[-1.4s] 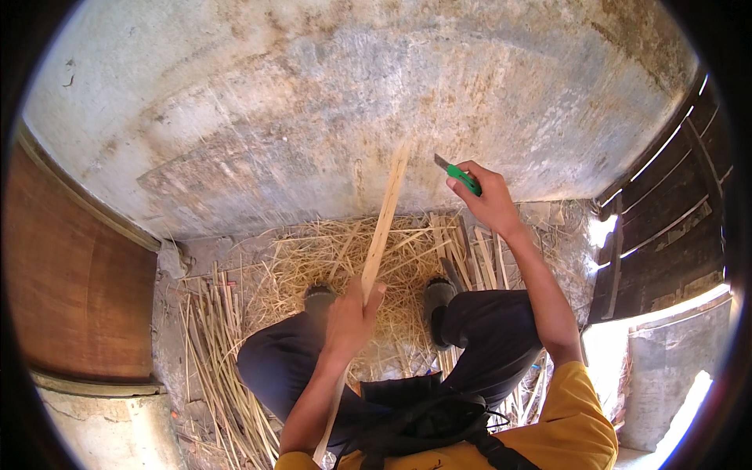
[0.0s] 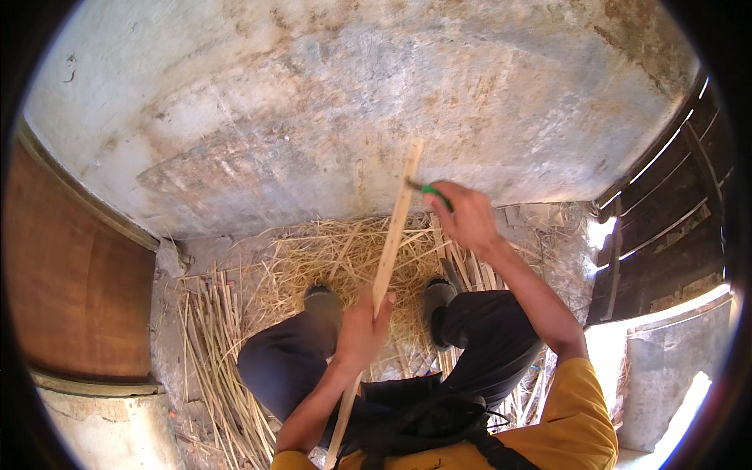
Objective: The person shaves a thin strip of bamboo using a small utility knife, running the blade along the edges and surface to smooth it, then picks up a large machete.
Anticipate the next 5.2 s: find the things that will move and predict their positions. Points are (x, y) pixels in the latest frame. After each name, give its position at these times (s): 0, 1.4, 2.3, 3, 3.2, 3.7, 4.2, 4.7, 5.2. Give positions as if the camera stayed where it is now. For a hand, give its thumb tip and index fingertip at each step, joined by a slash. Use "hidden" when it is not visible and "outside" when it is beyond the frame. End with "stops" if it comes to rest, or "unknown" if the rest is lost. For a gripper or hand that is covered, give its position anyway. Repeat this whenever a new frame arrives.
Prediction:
long flat bamboo strip: (382, 282) (384, 279) (368, 274) stops
green utility knife: (430, 192) (439, 205) (409, 241) (391, 265) (390, 266) (392, 258) (391, 255) (418, 209) (396, 254)
left hand: (392, 298)/(378, 301) (395, 293)/(383, 294) (373, 284)/(377, 292) (374, 284)/(373, 282) (375, 285)/(371, 283) (375, 286)/(369, 291) (372, 285)/(367, 291) (383, 292)/(376, 296) (382, 288)/(370, 289)
right hand: (427, 201)/(432, 194) (418, 216)/(419, 214) (405, 253)/(406, 234) (391, 279)/(389, 259) (391, 278)/(389, 260) (391, 271)/(392, 253) (387, 267)/(388, 249) (411, 218)/(416, 210) (394, 267)/(393, 248)

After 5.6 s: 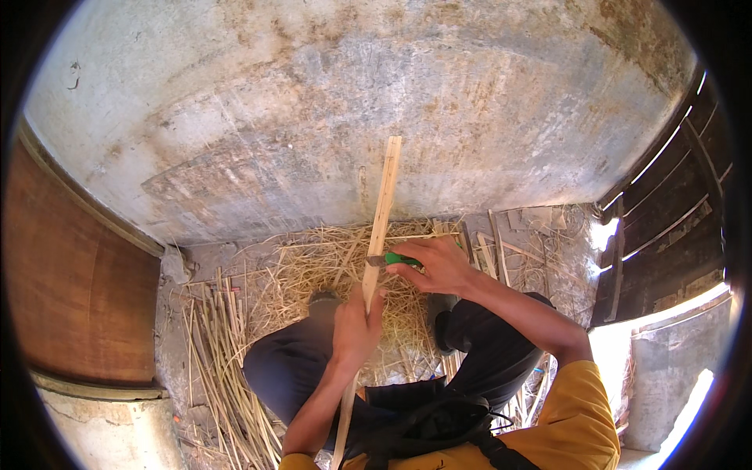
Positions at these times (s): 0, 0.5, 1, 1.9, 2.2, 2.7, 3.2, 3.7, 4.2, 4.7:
long flat bamboo strip: (369, 284) (373, 287) (371, 287) (378, 292) (393, 292) (389, 290) (394, 291) stops
green utility knife: (395, 258) (409, 228) (408, 221) (429, 189) (466, 175) (471, 179) (467, 180) (462, 179) (457, 176) (469, 175)
left hand: (381, 293)/(370, 296) (384, 298)/(372, 302) (382, 297)/(369, 302) (388, 300)/(373, 304) (394, 306)/(379, 305) (399, 303)/(389, 298) (405, 306)/(387, 301) (405, 307)/(383, 304) (407, 307)/(387, 303) (407, 306)/(392, 300)
right hand: (391, 273)/(392, 253) (404, 237)/(409, 226) (403, 231)/(407, 223) (423, 195)/(428, 192) (444, 174)/(445, 175) (452, 172)/(445, 174) (441, 185)/(446, 182) (442, 184)/(445, 185) (446, 182)/(451, 185) (454, 175)/(453, 177)

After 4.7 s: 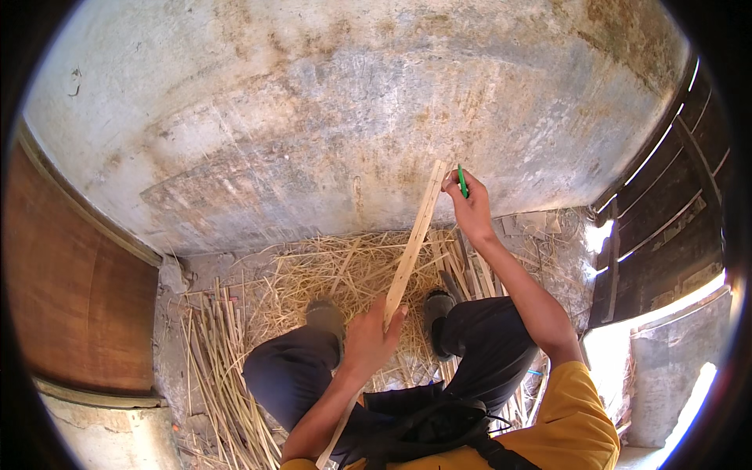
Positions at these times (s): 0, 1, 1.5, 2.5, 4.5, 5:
long flat bamboo strip: (395, 296) (378, 295) (379, 296) (364, 283) (389, 293) (392, 319)
green utility knife: (462, 182) (434, 210) (430, 210) (392, 290) (434, 199) (487, 172)
left hand: (403, 311)/(388, 305) (389, 306)/(379, 303) (389, 305)/(378, 302) (367, 294)/(372, 313) (388, 306)/(388, 330) (396, 338)/(391, 342)
right hand: (447, 182)/(446, 184) (415, 231)/(416, 219) (420, 223)/(421, 217) (392, 301)/(389, 278) (427, 208)/(430, 200) (469, 165)/(469, 170)

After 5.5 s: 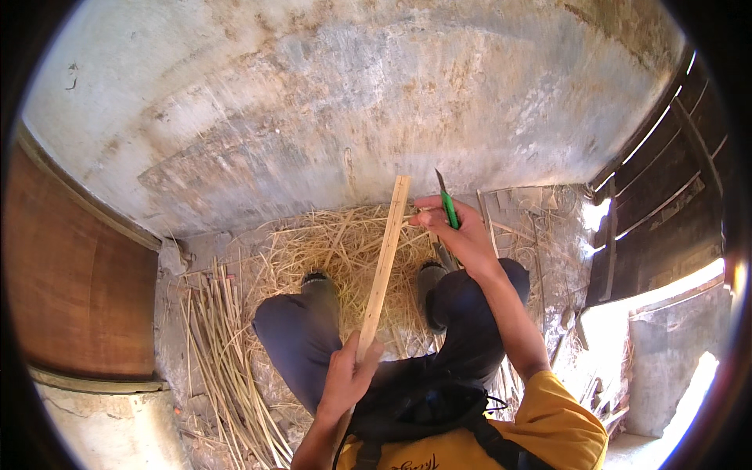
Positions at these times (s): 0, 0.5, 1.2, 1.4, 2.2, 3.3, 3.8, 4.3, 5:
long flat bamboo strip: (372, 315) (393, 308) (391, 293) (388, 281) (386, 257) (380, 255) (378, 254) (379, 272) (374, 295)
green utility knife: (448, 203) (466, 210) (481, 205) (468, 196) (407, 268) (403, 266) (403, 262) (431, 227) (439, 209)
left hand: (378, 344)/(375, 349) (385, 348)/(376, 345) (368, 332)/(377, 329) (363, 327)/(372, 322) (366, 324)/(362, 304) (368, 325)/(359, 305) (365, 323)/(357, 305) (362, 342)/(355, 325) (356, 363)/(352, 348)
right hand: (420, 217)/(419, 205) (431, 213)/(435, 199) (456, 200)/(456, 184) (463, 198)/(453, 190) (399, 283)/(402, 259) (398, 279)/(403, 259) (400, 268)/(408, 250) (421, 234)/(429, 219) (432, 214)/(438, 205)

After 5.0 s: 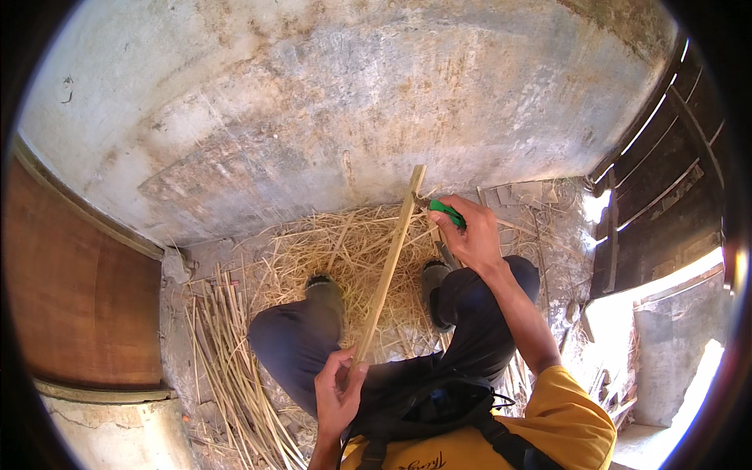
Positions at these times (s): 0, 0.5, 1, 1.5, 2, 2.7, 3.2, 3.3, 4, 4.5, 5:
long flat bamboo strip: (380, 296) (362, 312) (371, 302) (375, 308) (360, 325) (339, 292) (378, 264) (377, 262) (375, 261) (374, 260) (372, 282)
green utility knife: (442, 208) (462, 183) (415, 225) (420, 222) (472, 180) (449, 203) (398, 281) (397, 283) (394, 289) (393, 288) (411, 250)
left hand: (363, 364)/(359, 349) (349, 387)/(345, 373) (355, 379)/(349, 364) (355, 385)/(351, 369) (343, 404)/(341, 391) (325, 358)/(334, 349) (355, 339)/(361, 327) (359, 338)/(359, 323) (368, 340)/(351, 321) (368, 343)/(350, 326) (366, 358)/(353, 344)
right hand: (435, 213)/(440, 204) (461, 184)/(466, 184) (409, 236)/(413, 222) (414, 233)/(420, 218) (466, 176)/(470, 186) (439, 212)/(444, 205) (393, 294)/(395, 273) (393, 296)/(395, 276) (390, 303)/(392, 281) (389, 302)/(392, 280) (405, 262)/(411, 243)

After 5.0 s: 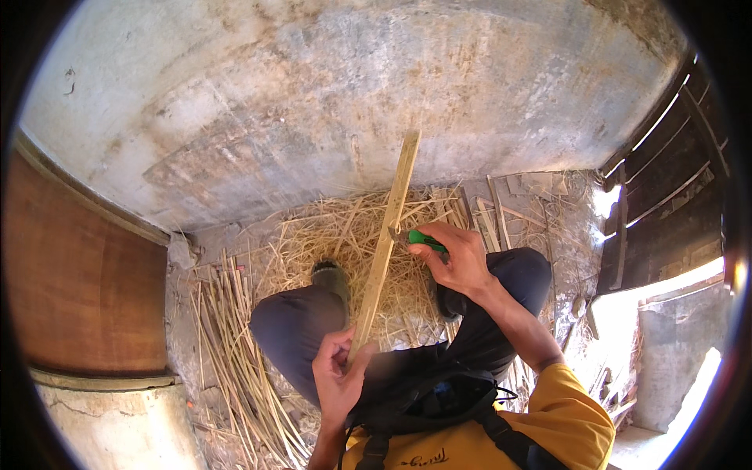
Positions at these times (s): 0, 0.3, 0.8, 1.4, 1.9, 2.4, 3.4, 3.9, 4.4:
long flat bamboo strip: (378, 270) (382, 292) (392, 305) (350, 290) (373, 257) (377, 257) (371, 290) (374, 314) (349, 296)
green utility knife: (418, 237) (441, 208) (468, 179) (436, 211) (393, 278) (392, 278) (405, 245) (425, 213) (439, 192)
left hand: (370, 348)/(357, 333) (366, 368)/(354, 353) (359, 393)/(348, 378) (336, 355)/(343, 351) (356, 335)/(358, 323) (361, 335)/(361, 325) (354, 368)/(356, 365) (354, 395)/(355, 391) (331, 362)/(341, 362)
right hand: (413, 250)/(419, 231) (431, 220)/(436, 208) (454, 187)/(459, 186) (426, 224)/(431, 212) (389, 291)/(393, 268) (390, 291)/(395, 271) (400, 257)/(407, 239) (419, 219)/(425, 209) (421, 191)/(415, 192)

